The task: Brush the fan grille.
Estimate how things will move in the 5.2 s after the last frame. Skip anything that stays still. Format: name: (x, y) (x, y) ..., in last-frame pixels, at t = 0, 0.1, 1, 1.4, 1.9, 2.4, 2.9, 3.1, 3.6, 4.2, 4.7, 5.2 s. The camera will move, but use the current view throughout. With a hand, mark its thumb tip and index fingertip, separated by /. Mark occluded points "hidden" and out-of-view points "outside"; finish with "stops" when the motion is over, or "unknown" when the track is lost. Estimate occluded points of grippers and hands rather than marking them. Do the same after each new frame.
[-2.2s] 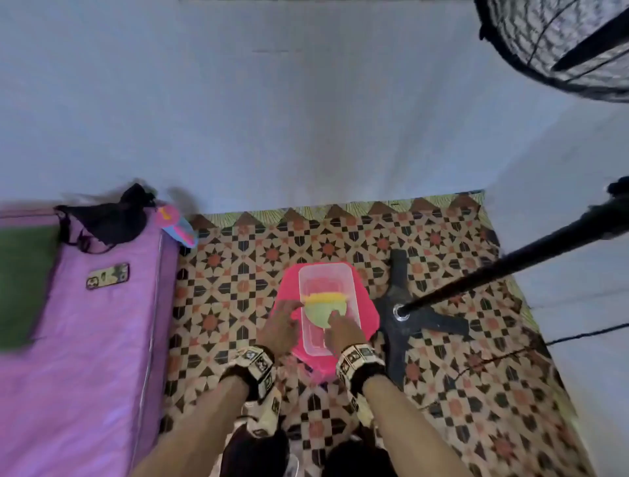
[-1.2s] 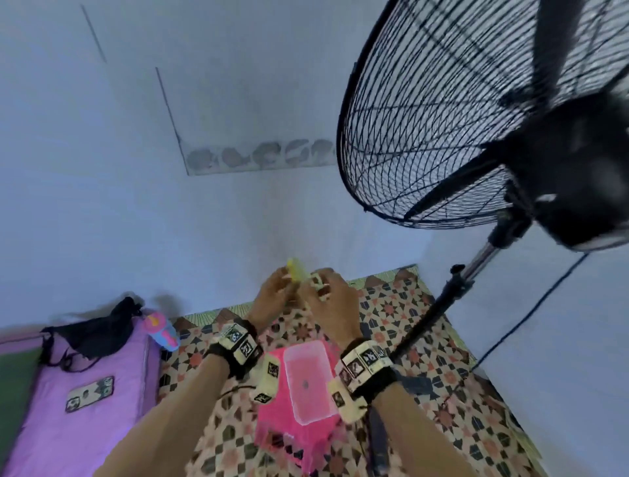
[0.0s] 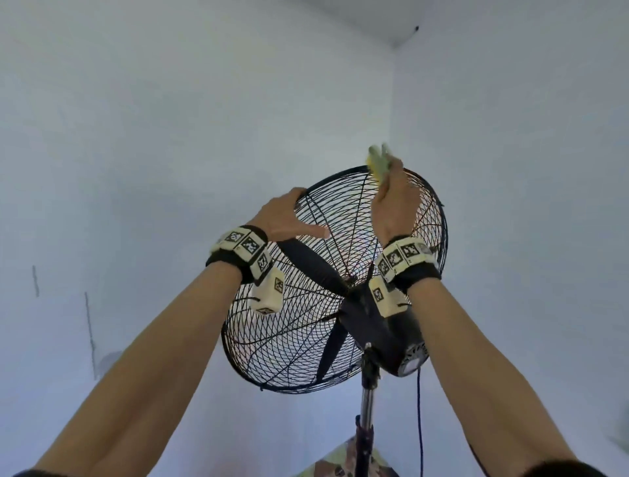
pale green hand brush with yellow bristles: (378, 163) (359, 164) (358, 164) (380, 164) (351, 183) (334, 196) (349, 220) (394, 200) (394, 204) (386, 218) (360, 229) (347, 245)
left hand: (330, 233)/(309, 194) (331, 235)/(309, 194) (327, 238)/(301, 196) (333, 237)/(302, 198) (334, 234)/(299, 205) (332, 235)/(297, 205) (332, 241)/(300, 197) (336, 242)/(305, 197) (337, 241)/(304, 197) stops
right hand: (386, 177)/(388, 160) (368, 183)/(366, 160) (371, 180)/(366, 151) (390, 168)/(387, 165) (359, 201)/(349, 194) (345, 220)/(332, 213) (360, 238)/(363, 216) (404, 215)/(415, 192) (405, 220)/(412, 199) (391, 235)/(401, 218) (367, 253)/(374, 232) (361, 264)/(367, 244)

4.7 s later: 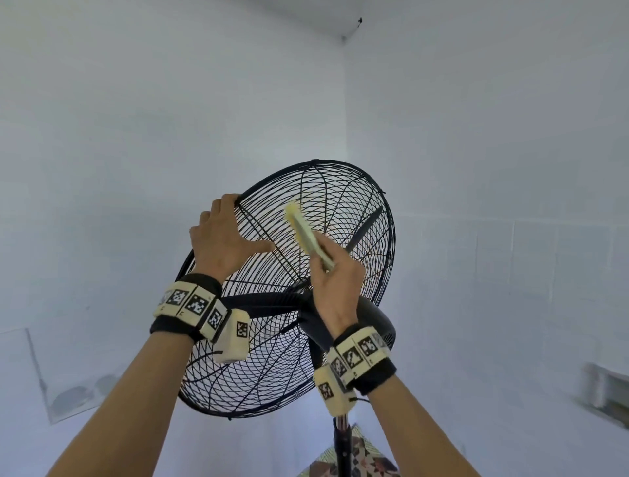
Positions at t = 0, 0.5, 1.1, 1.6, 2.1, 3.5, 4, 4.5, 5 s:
pale green hand brush with yellow bristles: (303, 230) (292, 248) (327, 239) (326, 238) (318, 256) (302, 282) (320, 275) (339, 274) (321, 290)
right hand: (312, 253)/(318, 232) (307, 266)/(312, 244) (333, 263)/(337, 246) (327, 261)/(334, 241) (317, 280)/(321, 259) (307, 300)/(305, 284) (322, 297)/(324, 278) (346, 286)/(366, 265) (329, 294)/(343, 278)

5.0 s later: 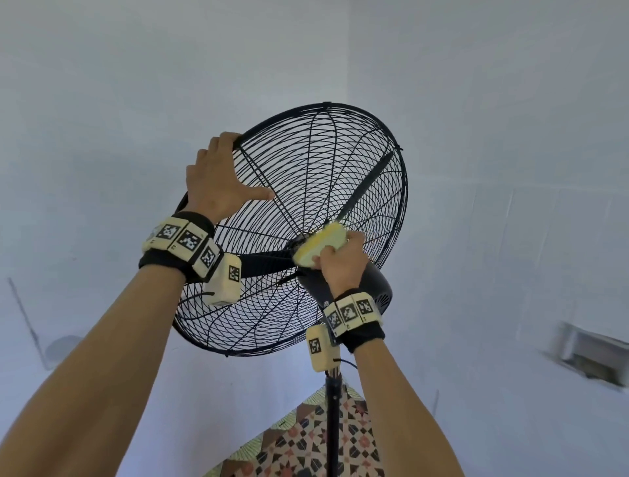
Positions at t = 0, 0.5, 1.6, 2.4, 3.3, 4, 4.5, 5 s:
pale green hand brush with yellow bristles: (321, 245) (304, 259) (244, 131) (246, 151) (263, 171) (298, 234) (296, 237) (312, 244)
left hand: (276, 194)/(237, 143) (273, 194)/(233, 144) (265, 201)/(227, 153) (262, 200)/(224, 155) (260, 206)/(219, 162) stops
right hand: (329, 249)/(344, 234) (318, 259)/(325, 243) (243, 81)/(251, 104) (243, 123)/(245, 119) (283, 196)/(281, 161) (303, 251)/(304, 225) (304, 242)/(309, 218) (326, 244)/(333, 227)

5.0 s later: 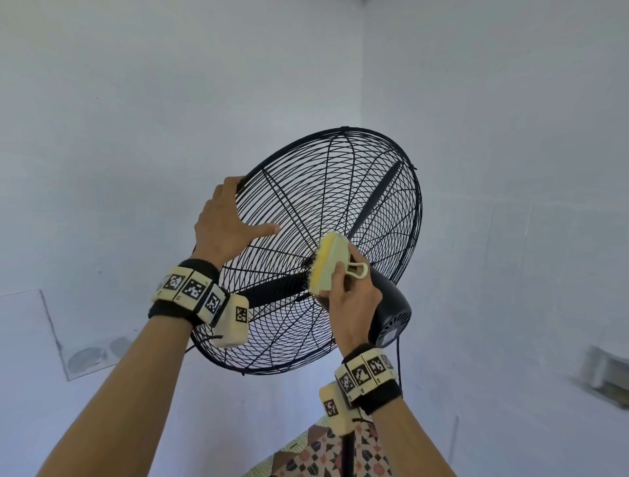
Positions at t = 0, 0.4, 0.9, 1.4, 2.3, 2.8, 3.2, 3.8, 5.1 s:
pale green hand brush with yellow bristles: (330, 263) (314, 266) (309, 254) (310, 259) (298, 223) (221, 193) (226, 193) (192, 248) (249, 208)
left hand: (282, 226)/(243, 183) (280, 227)/(242, 185) (279, 227)/(238, 185) (278, 226)/(239, 186) (264, 248)/(224, 205) (243, 278)/(209, 238) (240, 281)/(208, 246) (238, 282)/(215, 254) (241, 283)/(204, 240)
right hand: (344, 262)/(351, 246) (328, 260)/(332, 248) (332, 253)/(340, 241) (339, 263)/(338, 253) (336, 227)/(332, 217) (231, 217)/(220, 182) (241, 219)/(215, 186) (217, 262)/(191, 247) (267, 246)/(255, 217)

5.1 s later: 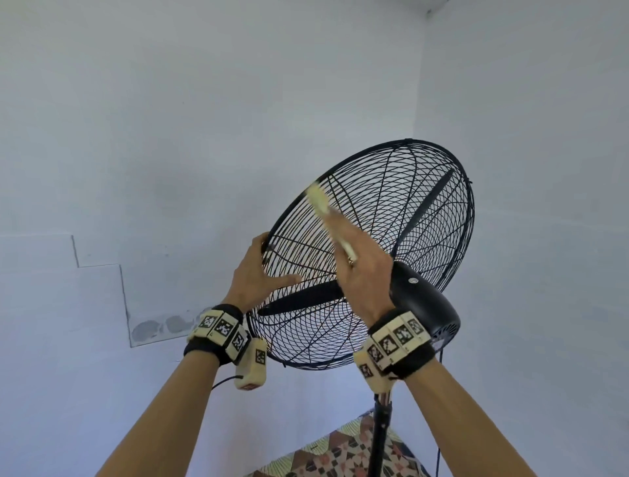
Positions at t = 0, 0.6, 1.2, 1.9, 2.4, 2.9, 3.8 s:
pale green hand brush with yellow bristles: (323, 208) (330, 233) (319, 258) (351, 237) (329, 264) (341, 278) (344, 270)
left hand: (301, 276)/(271, 234) (286, 222)/(284, 210) (286, 220)/(285, 215) (323, 211)/(301, 196) (322, 216)/(297, 198) (325, 219)/(296, 199) (325, 221)/(298, 200)
right hand: (335, 244)/(329, 216) (333, 276)/(330, 239) (340, 285)/(333, 266) (351, 269)/(350, 247) (336, 292)/(329, 270) (352, 308)/(342, 279) (355, 301)/(350, 272)

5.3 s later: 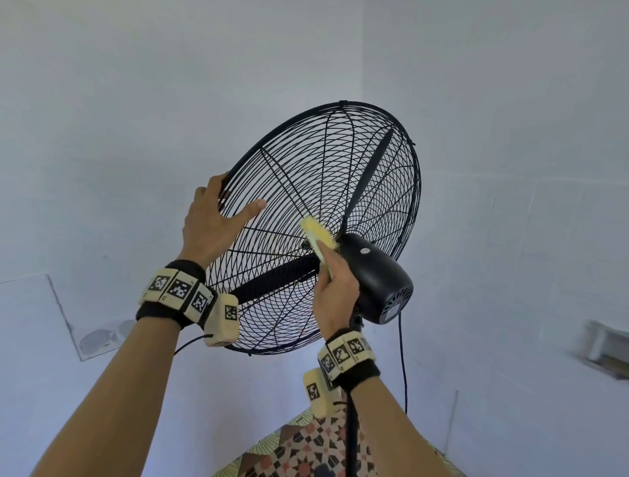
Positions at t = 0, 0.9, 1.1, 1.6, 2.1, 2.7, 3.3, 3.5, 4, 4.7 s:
pale green hand brush with yellow bristles: (318, 237) (296, 253) (340, 243) (335, 239) (324, 254) (324, 255) (296, 271) (307, 266) (309, 272) (306, 274)
left hand: (261, 198)/(231, 178) (257, 199)/(227, 181) (263, 199)/(232, 177) (263, 199)/(232, 178) (260, 201)/(230, 179) (260, 202)/(230, 181) (248, 218)/(216, 194) stops
right hand: (324, 267)/(322, 243) (311, 279)/(307, 257) (342, 258)/(362, 235) (345, 247)/(355, 232) (335, 257)/(343, 246) (332, 253)/(347, 233) (321, 272)/(320, 269) (329, 273)/(330, 269) (332, 275)/(332, 273) (328, 279)/(328, 278)

